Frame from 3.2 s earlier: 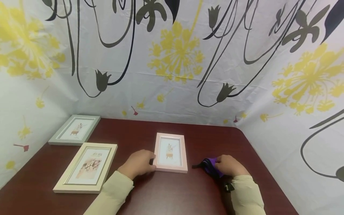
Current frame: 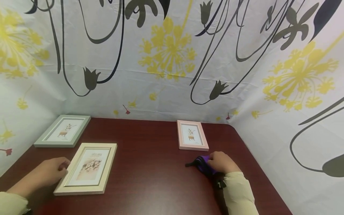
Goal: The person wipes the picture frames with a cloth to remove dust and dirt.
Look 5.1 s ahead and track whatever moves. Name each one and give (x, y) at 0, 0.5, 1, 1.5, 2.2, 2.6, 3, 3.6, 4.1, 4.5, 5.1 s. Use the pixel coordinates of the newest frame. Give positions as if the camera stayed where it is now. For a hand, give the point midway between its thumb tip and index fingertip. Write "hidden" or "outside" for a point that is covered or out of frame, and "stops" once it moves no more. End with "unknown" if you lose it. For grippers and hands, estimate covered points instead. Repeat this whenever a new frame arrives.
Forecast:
cream picture frame: (89, 167) (131, 163) (156, 156) (156, 159) (151, 168) (151, 170) stops
purple cloth: (205, 164) (205, 164) (205, 164) (205, 164) (192, 162) (191, 162) (191, 160) (163, 174) (163, 174) (164, 168) (162, 158)
left hand: (74, 167) (116, 163) (141, 155) (143, 159) (139, 167) (139, 171) stops
right hand: (212, 163) (213, 163) (213, 163) (212, 163) (197, 163) (197, 164) (197, 158) (167, 175) (166, 176) (165, 171) (164, 159)

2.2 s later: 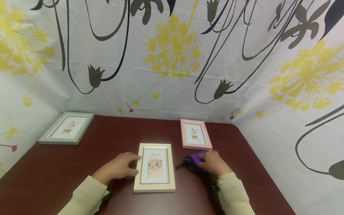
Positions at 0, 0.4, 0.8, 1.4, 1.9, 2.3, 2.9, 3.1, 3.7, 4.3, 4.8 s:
purple cloth: (196, 161) (194, 161) (194, 160) (167, 173) (166, 173) (167, 167) (165, 157) (164, 158) (163, 158) (166, 173) (167, 176)
right hand: (201, 162) (201, 163) (201, 158) (171, 174) (170, 175) (169, 170) (167, 158) (167, 158) (168, 159) (171, 177) (173, 180)

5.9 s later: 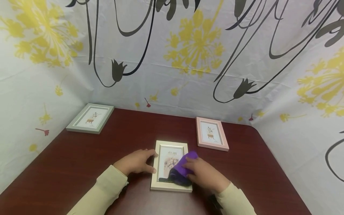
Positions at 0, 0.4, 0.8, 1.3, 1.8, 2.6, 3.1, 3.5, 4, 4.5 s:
purple cloth: (182, 169) (183, 175) (181, 160) (181, 153) (181, 158) (183, 173) (185, 150) (180, 149) (172, 148) (167, 147)
right hand: (187, 171) (188, 178) (187, 163) (185, 154) (186, 161) (189, 174) (191, 150) (185, 151) (177, 150) (170, 149)

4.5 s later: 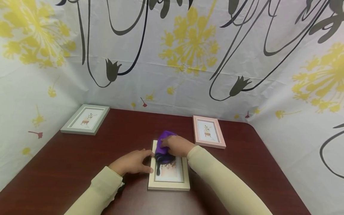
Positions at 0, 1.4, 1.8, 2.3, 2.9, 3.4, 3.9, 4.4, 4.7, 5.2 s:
purple cloth: (164, 147) (165, 147) (177, 150) (165, 149) (166, 148) (167, 165) (156, 179) (167, 181) (178, 180) (156, 180)
right hand: (167, 149) (169, 150) (183, 148) (170, 149) (169, 150) (170, 165) (161, 181) (174, 184) (185, 183) (160, 183)

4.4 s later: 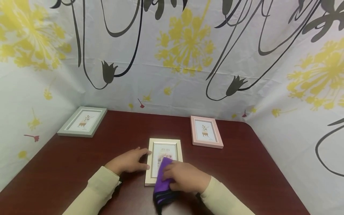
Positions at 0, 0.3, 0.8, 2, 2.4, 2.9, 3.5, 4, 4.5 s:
purple cloth: (164, 181) (175, 180) (153, 181) (154, 182) (162, 182) (177, 180) (202, 163) (210, 163) (209, 161)
right hand: (171, 184) (182, 183) (157, 183) (157, 184) (167, 184) (182, 183) (209, 161) stops

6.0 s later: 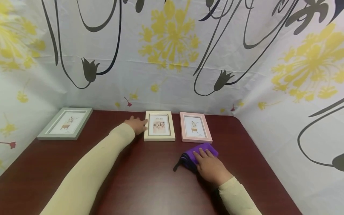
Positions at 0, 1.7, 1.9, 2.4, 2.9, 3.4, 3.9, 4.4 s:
pale green picture frame: (67, 124) hidden hidden hidden (102, 135) (110, 142) (110, 142) (114, 151)

